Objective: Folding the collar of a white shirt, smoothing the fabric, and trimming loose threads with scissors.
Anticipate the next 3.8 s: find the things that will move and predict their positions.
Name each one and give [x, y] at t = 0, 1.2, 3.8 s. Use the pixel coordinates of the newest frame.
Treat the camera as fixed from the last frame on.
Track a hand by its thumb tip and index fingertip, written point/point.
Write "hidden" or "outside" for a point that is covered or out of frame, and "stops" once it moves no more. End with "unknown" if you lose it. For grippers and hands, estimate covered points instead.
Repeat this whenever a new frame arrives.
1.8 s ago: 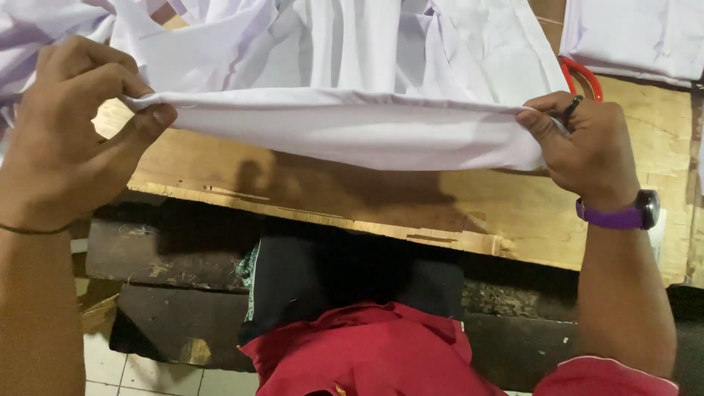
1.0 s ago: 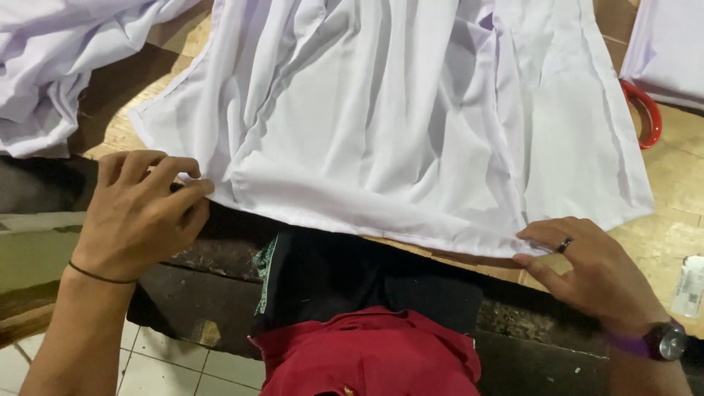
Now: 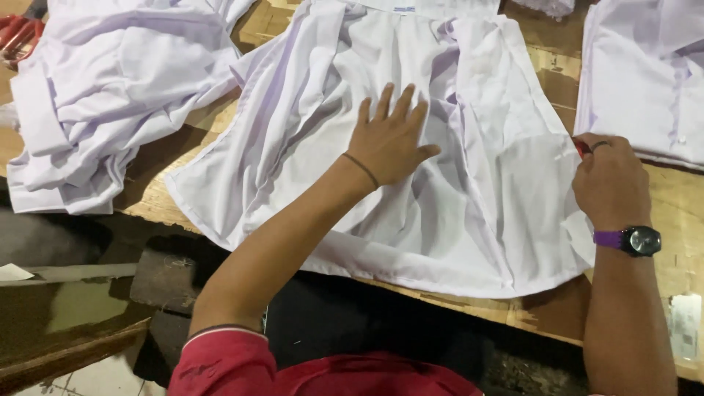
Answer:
white collared shirt: [385, 165] [410, 142] [370, 153]
red-handled scissors: [581, 146] [591, 171] [569, 184]
left hand: [438, 143]/[423, 98] [475, 71]/[482, 40] [254, 232]/[241, 219]
right hand: [593, 159]/[579, 143] [608, 168]/[602, 177] [618, 191]/[608, 170]

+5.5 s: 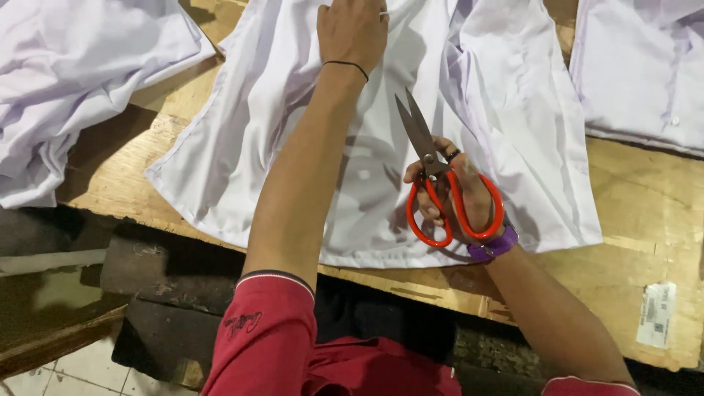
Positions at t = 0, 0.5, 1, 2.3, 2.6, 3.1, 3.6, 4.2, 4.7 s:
white collared shirt: [385, 116] [376, 116] [376, 116] [357, 140] [357, 140] [358, 133] [356, 138] [369, 132] [364, 142]
red-handled scissors: [440, 178] [444, 176] [444, 175] [423, 178] [427, 179] [427, 179] [430, 182] [442, 184] [422, 187]
left hand: [377, 16]/[376, 14] [381, 78]/[384, 83] [327, 298]/[344, 290] [237, 252]/[235, 246] [253, 253]/[241, 245] [244, 248]/[246, 250] [234, 243]/[235, 245] [313, 227]/[317, 218] [315, 231]/[284, 181]
right hand: [462, 156]/[425, 146] [469, 151]/[427, 138] [471, 148]/[428, 139] [435, 177]/[412, 153] [441, 179]/[419, 152] [440, 178]/[419, 151] [441, 184]/[419, 152] [446, 187]/[428, 150] [415, 196]/[420, 153]

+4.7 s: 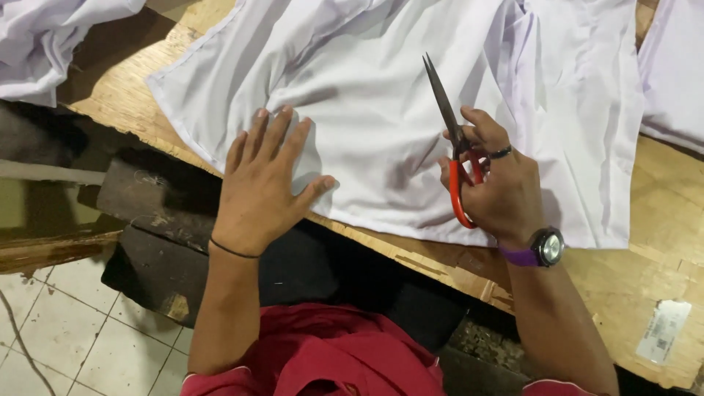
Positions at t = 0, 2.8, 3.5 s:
red-handled scissors: [458, 152] [679, 261] [679, 261]
left hand: [331, 180]/[307, 120] [184, 140]/[180, 141] [187, 106]/[178, 119]
right hand: [446, 162]/[465, 112] [613, 241]/[606, 231] [593, 228]/[591, 221]

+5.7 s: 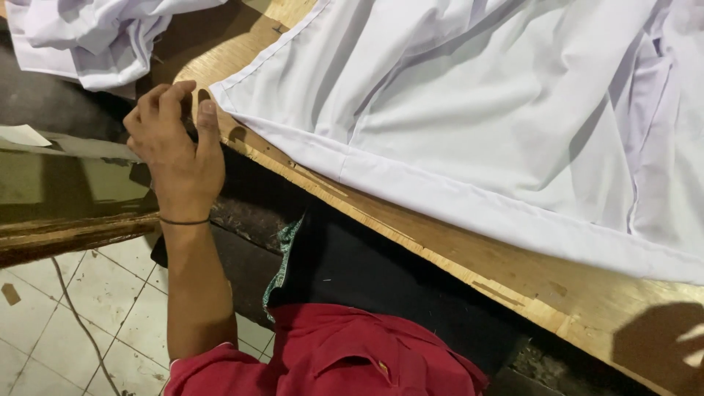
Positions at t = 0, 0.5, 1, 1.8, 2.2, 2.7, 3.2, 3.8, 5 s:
white collared shirt: [495, 105] [488, 96] [525, 111] [509, 104] [511, 103] [511, 101] [513, 100] [484, 99] [484, 129]
left hand: [209, 102]/[198, 89] [214, 112]/[210, 109] [389, 189]/[394, 191] [294, 173]/[293, 156] [345, 133]/[342, 129] [196, 115]/[219, 128] [336, 179]/[292, 126] [211, 119]/[211, 122] [300, 202]/[312, 216]

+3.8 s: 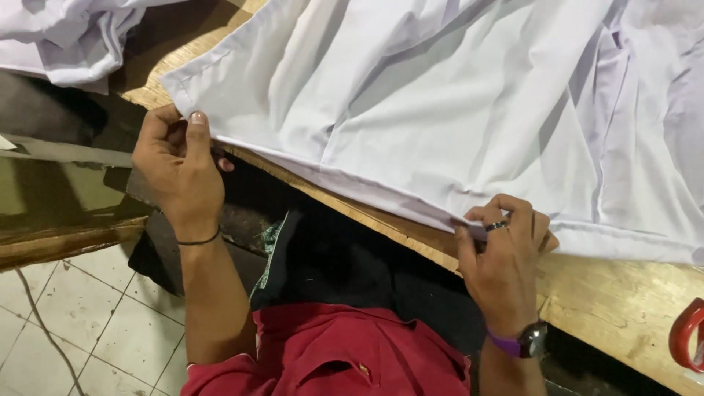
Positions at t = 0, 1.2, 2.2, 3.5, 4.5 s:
white collared shirt: [468, 93] [468, 124] [471, 125] [471, 99] [488, 103]
left hand: [196, 115]/[197, 118] [290, 198]/[302, 211] [283, 195]/[284, 176] [271, 238]/[266, 215] [335, 239]/[344, 221]
right hand: [457, 232]/[467, 220] [503, 289]/[501, 287] [576, 295]/[570, 287] [582, 297]/[581, 287] [587, 299]/[590, 286]

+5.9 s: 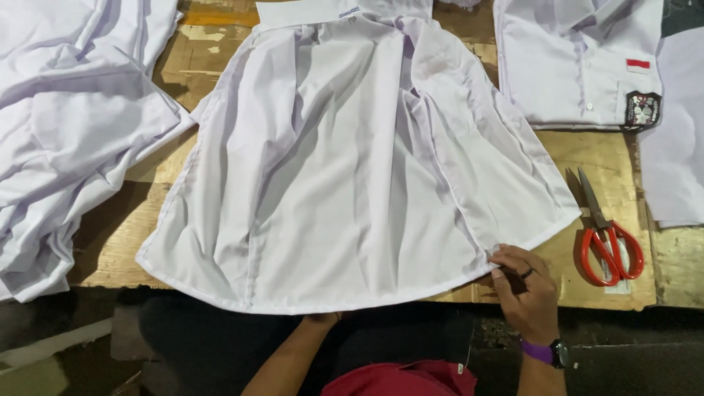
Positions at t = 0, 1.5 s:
left hand: [365, 358]/[359, 345] [285, 98]/[290, 79]
right hand: [494, 270]/[493, 257] [413, 117]/[411, 95]

